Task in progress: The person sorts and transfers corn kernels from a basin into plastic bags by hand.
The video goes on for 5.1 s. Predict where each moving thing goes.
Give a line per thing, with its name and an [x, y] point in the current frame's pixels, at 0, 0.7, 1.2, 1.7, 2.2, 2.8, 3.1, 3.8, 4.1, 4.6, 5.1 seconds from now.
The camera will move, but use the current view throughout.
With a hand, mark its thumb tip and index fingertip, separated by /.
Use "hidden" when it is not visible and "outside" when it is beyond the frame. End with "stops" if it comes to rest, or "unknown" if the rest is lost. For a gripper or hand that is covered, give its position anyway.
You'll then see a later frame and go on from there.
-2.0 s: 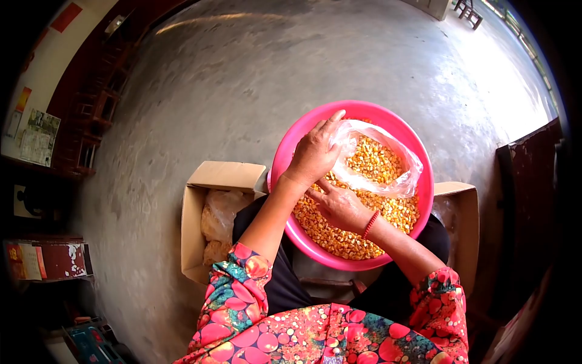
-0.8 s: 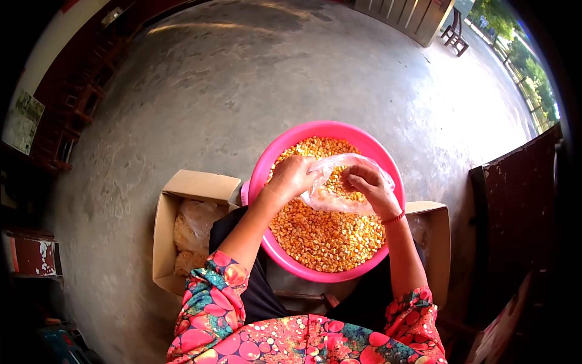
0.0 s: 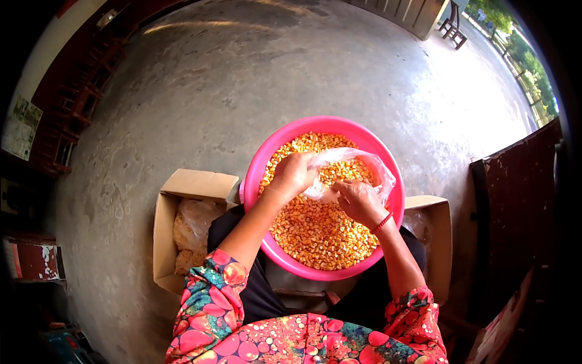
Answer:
clear plastic bag of corn kernels: [350, 173] [334, 167] [338, 173] [343, 177] [342, 177] [334, 178] [332, 178] [344, 177] [344, 176] [345, 171] [332, 177]
left hand: [317, 168]/[313, 165] [309, 146]/[310, 146] [317, 137]/[325, 143] [325, 170]/[317, 167] [319, 163]/[313, 161] [322, 168]/[315, 165] stops
right hand: [339, 196]/[339, 190] [339, 198]/[338, 196] [300, 232]/[291, 223] [304, 234]/[303, 231] [302, 232]/[301, 235] [350, 178]/[342, 176] [352, 175]/[344, 172] [302, 238]/[297, 235] [299, 229]/[300, 233] [324, 191]/[321, 198] [345, 175]/[339, 174]

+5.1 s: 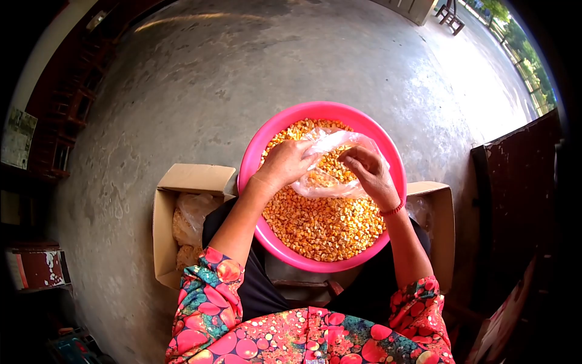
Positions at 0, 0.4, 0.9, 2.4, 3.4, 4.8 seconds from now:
clear plastic bag of corn kernels: [330, 165] [342, 164] [342, 164] [342, 164] [333, 165] [339, 163]
left hand: [317, 156]/[312, 151] [317, 157]/[313, 150] [318, 157]/[313, 151] [316, 158]/[311, 152] [317, 157]/[311, 151] [312, 142]/[311, 139]
right hand: [343, 162]/[337, 161] [297, 225]/[292, 214] [304, 217]/[298, 213] [302, 222]/[300, 221] [357, 154]/[350, 152] [300, 201]/[303, 215]

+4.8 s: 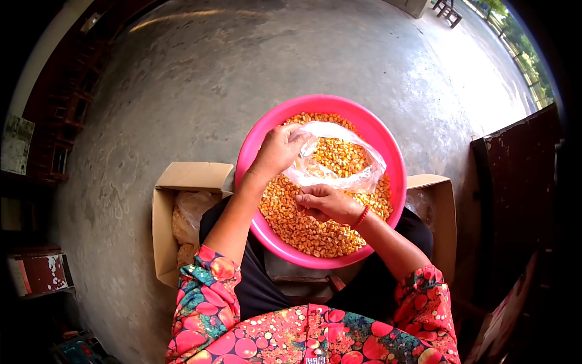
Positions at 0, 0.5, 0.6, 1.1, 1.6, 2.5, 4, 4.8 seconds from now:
clear plastic bag of corn kernels: [336, 157] [324, 159] [325, 159] [336, 157] [337, 156] [338, 158] [341, 148] [316, 147]
left hand: [309, 137]/[307, 133] [307, 133]/[310, 133] [308, 133]/[311, 134] [306, 132]/[307, 130] [308, 132]/[310, 131] [312, 147]/[309, 140] [302, 138]/[308, 116] [258, 104]/[262, 104]
right hand: [298, 197]/[301, 211] [347, 141]/[337, 146] [349, 139]/[337, 141] [297, 204]/[293, 204] [291, 226]/[293, 221] [302, 193]/[300, 201] [393, 135]/[387, 133] [407, 131]/[393, 136]

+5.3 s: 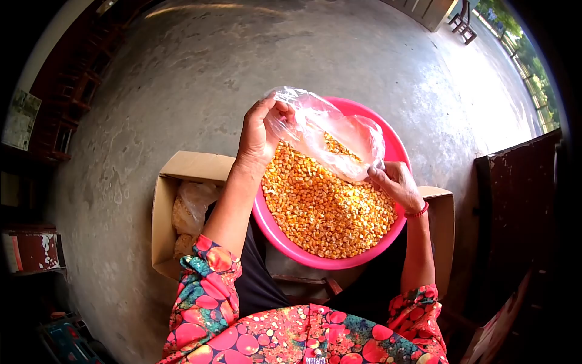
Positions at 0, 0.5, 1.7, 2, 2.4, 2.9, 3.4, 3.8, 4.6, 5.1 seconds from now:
clear plastic bag of corn kernels: [332, 139] [352, 143] [350, 133] [340, 132] [342, 146] [336, 167] [334, 163] [332, 156] [340, 155] [375, 144]
left hand: [268, 96]/[277, 105] [276, 97]/[286, 86] [303, 114]/[310, 95] [279, 99]/[286, 88] [296, 102]/[312, 90] [344, 149]/[344, 145] [336, 138]/[337, 130] [316, 124]/[320, 119] [320, 131]/[328, 115] [286, 104]/[296, 95]
right hand: [373, 167]/[375, 182] [425, 156]/[416, 150] [339, 174]/[337, 159] [368, 158]/[371, 133] [371, 148]/[378, 136] [350, 164]/[355, 162] [354, 163]/[358, 161] [362, 158]/[366, 157] [351, 168]/[353, 158] [437, 153]/[442, 128]

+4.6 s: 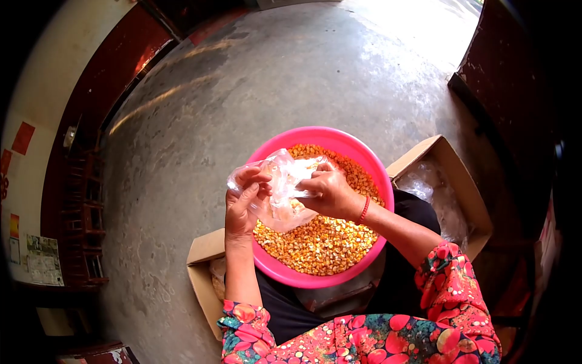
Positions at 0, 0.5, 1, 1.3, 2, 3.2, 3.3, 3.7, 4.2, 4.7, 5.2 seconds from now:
clear plastic bag of corn kernels: [284, 193] [300, 169] [296, 176] [296, 180] [297, 175] [315, 168] [312, 177] [303, 190] [284, 195] [314, 166] [301, 192]
left hand: [256, 186]/[255, 169] [221, 182]/[224, 170] [237, 185]/[230, 162] [264, 193]/[256, 170] [287, 202]/[279, 193] [307, 199]/[265, 151] [317, 211]/[283, 156] [301, 206]/[297, 183] [286, 195]/[281, 184] [283, 202]/[263, 156] [300, 204]/[285, 177]
right hand: [301, 196]/[297, 188] [362, 134]/[354, 107] [345, 151]/[331, 126] [341, 160]/[324, 155] [301, 228]/[279, 165] [367, 156]/[344, 139] [353, 182]/[328, 168] [309, 244]/[301, 237] [314, 206]/[302, 163] [294, 184]/[290, 175] [298, 190]/[290, 179]

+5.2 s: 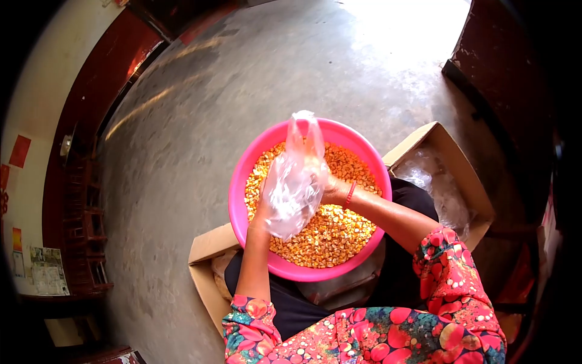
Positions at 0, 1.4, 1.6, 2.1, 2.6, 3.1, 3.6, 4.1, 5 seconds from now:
clear plastic bag of corn kernels: [296, 185] [268, 187] [265, 187] [294, 171] [299, 157] [275, 160] [296, 187] [284, 174] [277, 168]
left hand: [296, 197]/[279, 170] [258, 174]/[270, 195] [258, 171]/[269, 189] [289, 178]/[287, 168] [299, 180]/[293, 166] [278, 172]/[283, 167] [299, 192]/[297, 181] [298, 185]/[296, 174] [271, 167]/[287, 165]
right hand: [291, 182]/[284, 171] [288, 173]/[283, 185] [284, 181]/[280, 195] [283, 189]/[277, 162] [335, 126]/[330, 119] [333, 138]/[328, 136] [311, 194]/[287, 168] [296, 182]/[288, 143] [311, 176]/[303, 162]

